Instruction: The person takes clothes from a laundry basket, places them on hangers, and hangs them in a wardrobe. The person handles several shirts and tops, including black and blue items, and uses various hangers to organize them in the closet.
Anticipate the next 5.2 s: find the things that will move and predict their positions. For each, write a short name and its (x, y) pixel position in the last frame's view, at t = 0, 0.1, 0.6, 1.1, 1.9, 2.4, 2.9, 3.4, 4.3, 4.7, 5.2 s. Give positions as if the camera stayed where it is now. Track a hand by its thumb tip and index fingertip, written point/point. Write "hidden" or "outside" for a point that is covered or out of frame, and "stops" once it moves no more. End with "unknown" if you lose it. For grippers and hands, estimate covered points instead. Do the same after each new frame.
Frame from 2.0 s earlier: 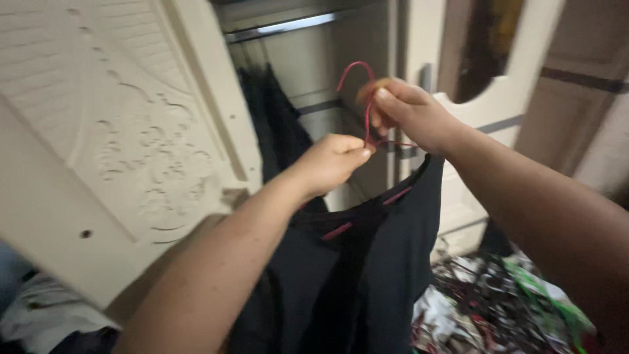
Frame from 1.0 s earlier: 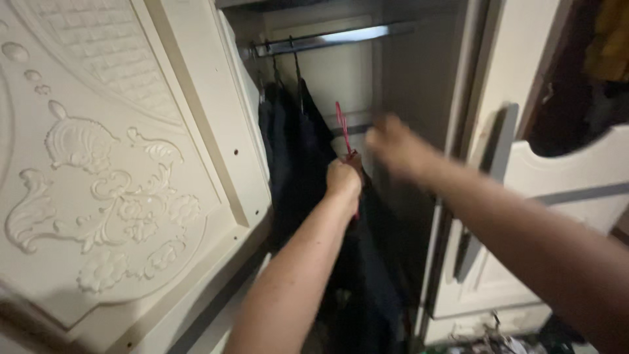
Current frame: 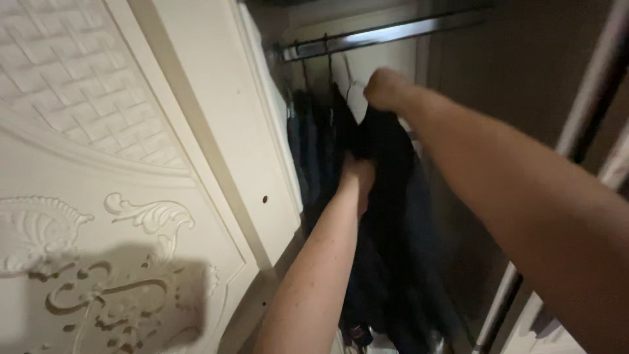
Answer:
red wire hanger: (352, 87) (349, 76) (340, 61) (344, 58) (352, 84) (353, 94) (351, 101) (351, 101) hidden hidden hidden
plain black top: (393, 226) (388, 217) (388, 214) (388, 219) (383, 229) (383, 232) (388, 241) (375, 236) (373, 245) stops
left hand: (369, 156)/(355, 148) (370, 153)/(354, 144) (374, 151)/(351, 135) (359, 145)/(347, 133) (357, 158)/(347, 144) (368, 114)/(347, 119) (362, 254)/(374, 257) (388, 352)/(380, 341) outside/(416, 337) outside outside
right hand: (370, 91)/(378, 94) (370, 86)/(377, 89) (369, 84)/(371, 84) (372, 77)/(376, 75) (372, 107)/(371, 107) (383, 124)/(373, 127) (395, 230)/(387, 246) (404, 323)/(409, 322) outside/(469, 344) outside outside

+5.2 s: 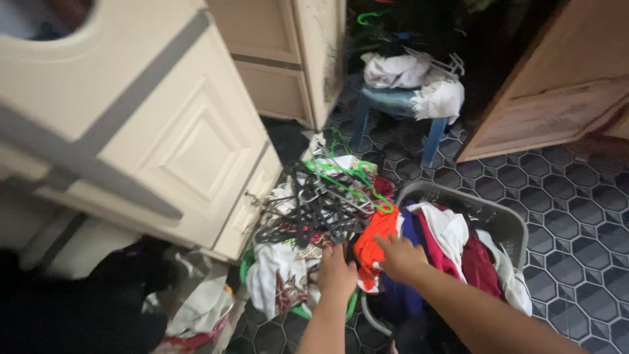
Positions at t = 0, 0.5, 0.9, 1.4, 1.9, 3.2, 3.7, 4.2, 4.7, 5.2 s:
light gray plastic hanger: (346, 193) (346, 193) (333, 183) (364, 179) (534, 185) (569, 216) (581, 177) outside outside outside
black T-shirt with blue print: hidden hidden hidden hidden (474, 305) (474, 305) (512, 222) outside outside outside
left hand: (353, 264)/(340, 246) (327, 219)/(319, 206) (324, 213)/(313, 196) (351, 215)/(344, 202) (461, 245)/(468, 224) (460, 266)/(468, 246) (514, 192)/(522, 193) outside (464, 47)/(453, 56) outside
right hand: (379, 268)/(379, 239) (385, 231)/(380, 221) (354, 219)/(350, 205) (387, 221)/(387, 215) (539, 226)/(542, 223) (552, 257)/(548, 250) (545, 235)/(553, 214) outside/(622, 149) outside outside

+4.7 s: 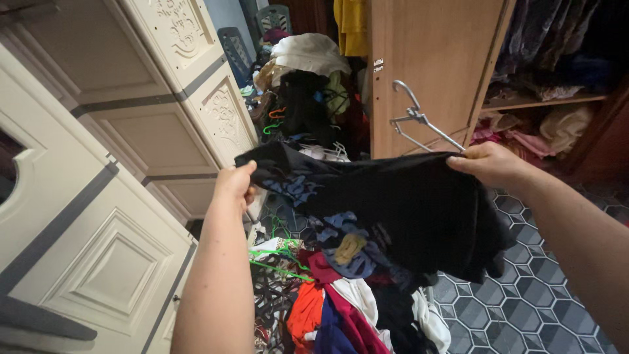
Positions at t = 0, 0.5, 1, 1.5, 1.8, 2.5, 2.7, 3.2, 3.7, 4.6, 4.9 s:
light gray plastic hanger: (421, 128) (442, 98) (392, 183) (339, 136) (322, 129) (354, 163) (363, 164) (393, 168) (352, 186) (364, 147) (313, 168)
black T-shirt with blue print: (388, 211) (392, 217) (350, 228) (326, 240) (366, 264) (357, 272) (353, 268) (322, 272) (330, 266) (306, 247) (315, 251)
left hand: (256, 162)/(255, 168) (306, 127)/(320, 135) (302, 105)/(330, 107) (238, 147)/(217, 151) (331, 172)/(332, 158) (297, 190)/(303, 184) (307, 178)/(303, 177) (287, 173)/(285, 166) (333, 159)/(331, 160) (311, 153)/(316, 135) (258, 183)/(273, 168)
right hand: (451, 163)/(456, 170) (431, 138)/(433, 142) (385, 227)/(388, 230) (365, 177)/(382, 183) (348, 191)/(351, 186) (387, 207)/(392, 204) (416, 189)/(406, 179) (462, 181)/(447, 174) (414, 197)/(405, 199) (349, 226)/(346, 212) (395, 195)/(391, 198)

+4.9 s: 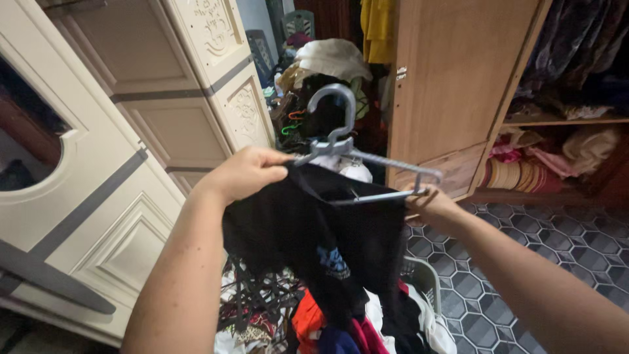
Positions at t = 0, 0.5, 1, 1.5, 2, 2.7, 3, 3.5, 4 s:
light gray plastic hanger: (334, 165) (330, 187) (349, 150) (332, 149) (270, 108) (137, 178) (12, 228) outside outside
black T-shirt with blue print: (329, 246) (338, 251) (354, 236) (348, 238) (317, 228) (201, 292) (106, 353) outside outside
left hand: (282, 176)/(296, 163) (289, 194)/(299, 181) (244, 221)/(248, 200) (329, 154)/(314, 116) (264, 106)/(271, 99) (90, 238)/(97, 206) outside outside outside
right hand: (408, 200)/(404, 203) (393, 158)/(385, 157) (420, 162)/(409, 154) (399, 156)/(392, 149) (433, 92)/(437, 82) (181, 180)/(194, 169) (39, 242)/(56, 218) outside outside

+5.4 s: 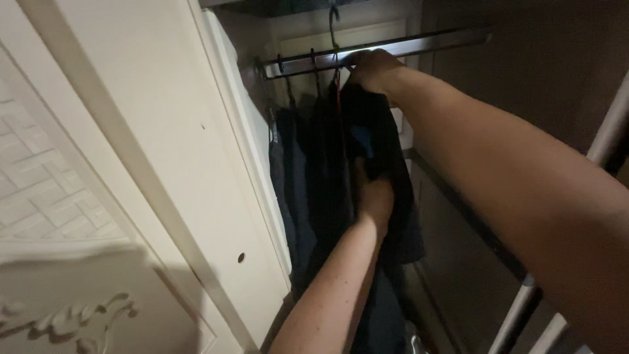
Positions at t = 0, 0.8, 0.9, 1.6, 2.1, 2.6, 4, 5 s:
light gray plastic hanger: (342, 67) (351, 104) (349, 105) (341, 105) (341, 105) hidden hidden hidden
black T-shirt with blue print: (383, 177) (395, 239) (400, 244) (382, 260) (370, 277) (370, 277) hidden hidden
left hand: (381, 181)/(360, 163) (373, 176)/(373, 163) (364, 172)/(367, 164) (382, 303)/(385, 310) outside outside outside outside
right hand: (361, 85)/(362, 85) (372, 132)/(369, 118) (372, 126)/(373, 110) (394, 337)/(385, 336) outside outside outside outside

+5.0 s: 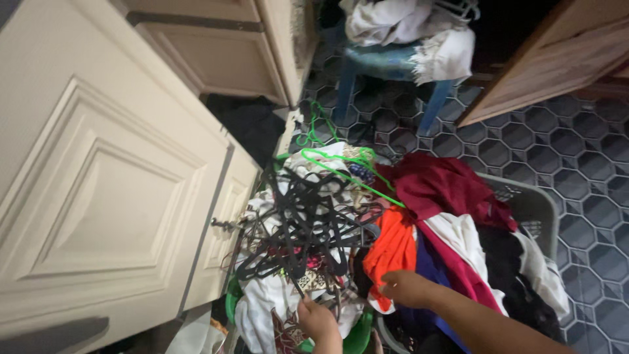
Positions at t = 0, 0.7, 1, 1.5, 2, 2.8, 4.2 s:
dark gray hanger: (310, 285) (358, 291) (535, 235) (553, 234) (575, 235) outside hidden
plain black garment: (511, 280) (511, 280) (511, 280) (511, 280) (525, 247) outside outside
left hand: (306, 296)/(308, 293) (346, 304)/(337, 295) (464, 292)/(454, 279) (493, 249)/(502, 234) (516, 257)/(501, 252) outside outside
right hand: (384, 291)/(385, 282) (397, 270)/(385, 275) (521, 256)/(511, 256) (562, 257)/(560, 267) (570, 264)/(564, 260) outside outside

